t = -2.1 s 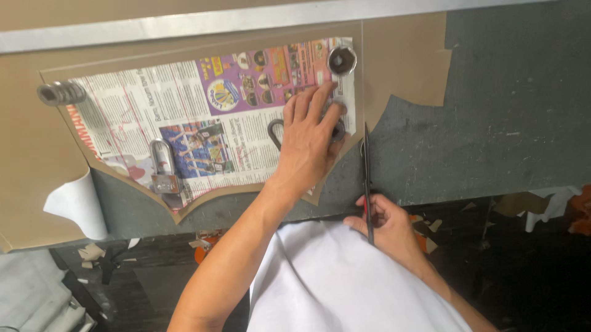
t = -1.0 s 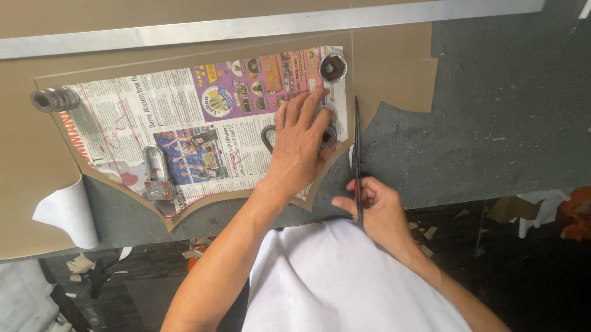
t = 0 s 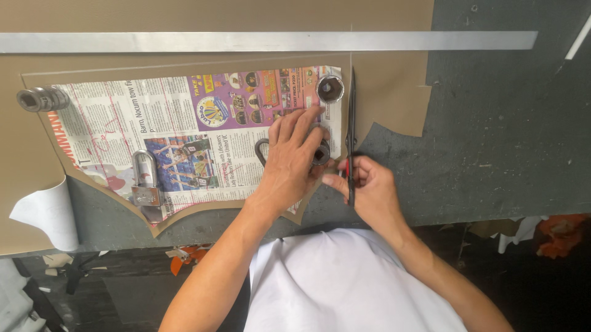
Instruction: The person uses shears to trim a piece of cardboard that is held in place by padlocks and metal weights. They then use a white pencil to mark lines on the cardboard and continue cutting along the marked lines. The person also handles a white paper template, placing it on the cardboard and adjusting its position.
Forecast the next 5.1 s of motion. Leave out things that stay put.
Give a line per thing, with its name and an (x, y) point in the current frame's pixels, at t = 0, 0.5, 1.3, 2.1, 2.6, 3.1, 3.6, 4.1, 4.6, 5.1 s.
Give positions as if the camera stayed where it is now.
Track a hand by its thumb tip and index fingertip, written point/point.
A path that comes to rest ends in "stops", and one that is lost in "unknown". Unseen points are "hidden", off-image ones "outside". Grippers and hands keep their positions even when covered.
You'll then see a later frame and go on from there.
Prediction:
red and black shears: (351, 138) (351, 127) (387, 111) (423, 68) (398, 66) (400, 39) (402, 44) (408, 40) (400, 41) (370, 44)
wide chrome socket: (330, 89) (330, 89) (330, 89) (330, 120) (327, 116) (320, 104) (247, 113) (216, 118) (219, 131) (219, 131)
long metal ruler: (249, 41) (249, 41) outside outside stops
left hand: (328, 165)/(324, 138) (296, 165)/(306, 121) outside (329, 130)/(310, 89) (328, 130)/(309, 93) (324, 121)/(299, 89) (255, 123)/(228, 101) (246, 116)/(203, 106) (343, 120)/(318, 96) (340, 122)/(321, 94)
right hand: (327, 179)/(338, 172) (329, 170)/(338, 164) (409, 153)/(399, 147) (469, 92)/(450, 73) (433, 96)/(425, 72) (440, 70)/(424, 48) (441, 70)/(430, 49) (445, 68)/(434, 46) (434, 67)/(425, 47) (405, 72)/(397, 50)

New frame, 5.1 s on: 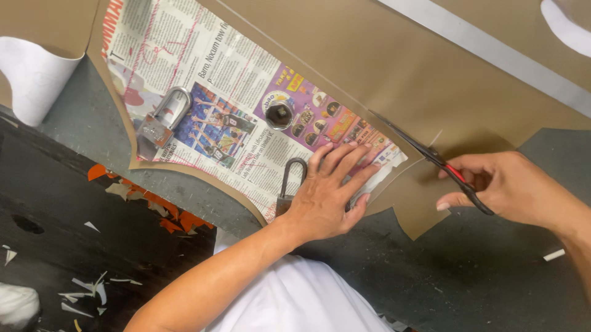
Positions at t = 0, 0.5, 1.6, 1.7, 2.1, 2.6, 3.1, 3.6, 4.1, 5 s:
red and black shears: (432, 158) (415, 141) (327, 81) (325, 80) (303, 59) (267, 36) (239, 16) (210, 7) (187, 6) (478, 284)
left hand: (366, 197)/(375, 165) (367, 197)/(377, 165) (366, 205)/(376, 170) (367, 207)/(375, 170) (369, 206)/(378, 172) (372, 207)/(380, 173) (372, 213)/(380, 178) (371, 216)/(379, 181) (370, 228)/(379, 193) (256, 186)/(250, 160)
right hand: (437, 204)/(443, 180) (416, 187)/(426, 166) (340, 137)/(352, 118) (332, 135)/(346, 112) (318, 118)/(330, 91) (282, 98)/(294, 74) (257, 82)/(273, 52) (232, 78)/(251, 47) (211, 85)/(235, 51) (436, 295)/(474, 296)

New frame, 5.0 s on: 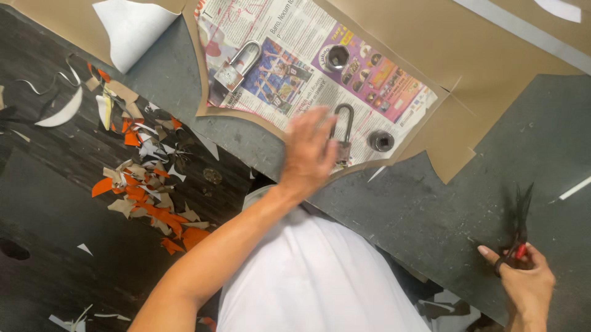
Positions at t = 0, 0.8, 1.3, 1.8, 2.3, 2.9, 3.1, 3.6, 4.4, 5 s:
red and black shears: (520, 232) (491, 242) stops
newspaper template with tan backing piece: (307, 76) (307, 76) (307, 76) (307, 76) (307, 76) (307, 76) (307, 76) (307, 76) (307, 76) (321, 76)
left hand: (335, 143)/(332, 117) (302, 184)/(264, 139) (182, 129)/(170, 90) (179, 119)/(181, 86) (210, 123)/(222, 103) (280, 161)/(308, 161) (280, 159)/(307, 160) (221, 52)/(228, 29) (236, 58)/(234, 34) (247, 4)/outside
right hand: (485, 252)/(517, 249) (455, 233)/(482, 216) (384, 192)/(401, 170) (367, 166)/(398, 142) (358, 159)/(380, 136) (315, 176)/(385, 152) (314, 176)/(382, 152) (311, 175)/(380, 146) (311, 172)/(381, 145) (392, 169)/(400, 167)

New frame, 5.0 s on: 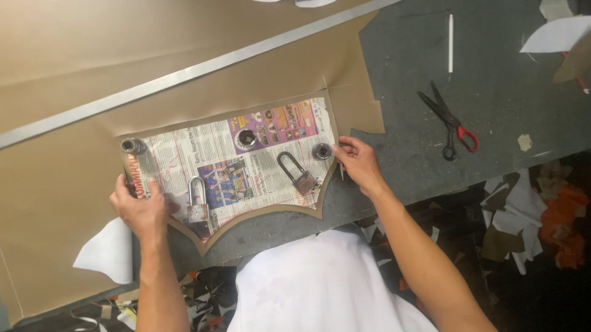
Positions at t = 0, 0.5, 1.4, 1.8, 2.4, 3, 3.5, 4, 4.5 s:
red and black shears: (451, 122) (451, 122) (451, 122) (426, 152) (398, 188) (215, 299) (189, 261) (213, 246) (217, 242)
wide chrome socket: (247, 138) (240, 146) (174, 137) stops
newspaper template with tan backing piece: (235, 161) (234, 172) (188, 157) stops
silver padlock: (198, 206) (198, 216) (181, 212) stops
dark rusty padlock: (300, 177) (297, 181) (232, 130) stops
tall steel socket: (133, 147) (130, 164) (96, 199) stops
dark grey socket: (322, 151) (315, 153) (233, 98) (233, 98) hidden hidden hidden hidden hidden
left hand: (152, 179)/(122, 175) (152, 191)/(138, 193) (165, 247)/(133, 238) (254, 175)/(266, 152) (233, 195)/(274, 146) (224, 191)/(272, 152) (224, 187)/(271, 149) stops
right hand: (334, 150)/(338, 142) (318, 137)/(323, 130) unknown

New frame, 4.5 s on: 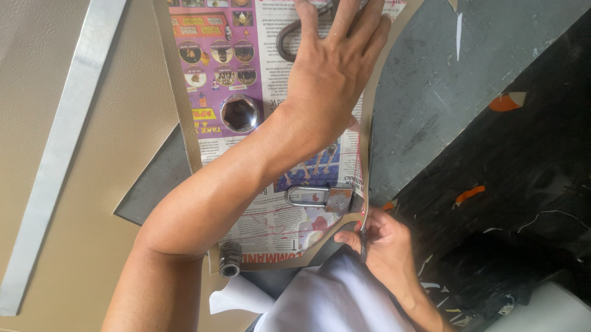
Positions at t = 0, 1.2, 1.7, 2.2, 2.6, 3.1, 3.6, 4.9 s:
red and black shears: (367, 192) (369, 184) (364, 182) (358, 180) (357, 179) (359, 178) (357, 176) (362, 170)
left hand: (340, 124)/(383, 12) (345, 123)/(385, 13) (344, 127)/(387, 20) (340, 126)/(384, 19) (340, 126)/(384, 19) (340, 129)/(384, 21) (335, 130)/(378, 24) (339, 133)/(373, 25)
right hand: (338, 240)/(347, 215) (341, 231)/(347, 210) (333, 228)/(341, 209) (325, 228)/(334, 209) (325, 224)/(334, 205) (327, 224)/(335, 207) (328, 223)/(336, 209) (333, 220)/(340, 209)

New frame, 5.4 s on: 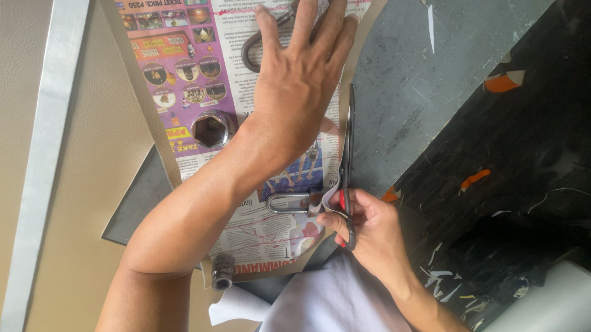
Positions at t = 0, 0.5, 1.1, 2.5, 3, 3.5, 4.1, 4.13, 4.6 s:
red and black shears: (346, 166) (344, 164) (345, 165) (340, 161) (335, 156) (332, 153) (337, 149) stops
left hand: (324, 131)/(348, 13) (322, 131)/(345, 15) (324, 131)/(346, 16) (323, 134)/(347, 20) (318, 133)/(345, 23) (316, 133)/(344, 24) (319, 132)/(351, 24) stops
right hand: (320, 218)/(327, 205) (317, 217)/(324, 204) (318, 217)/(326, 204) (314, 209)/(319, 202) (309, 204)/(314, 199) (304, 199)/(309, 195) (307, 195)/(312, 191) stops

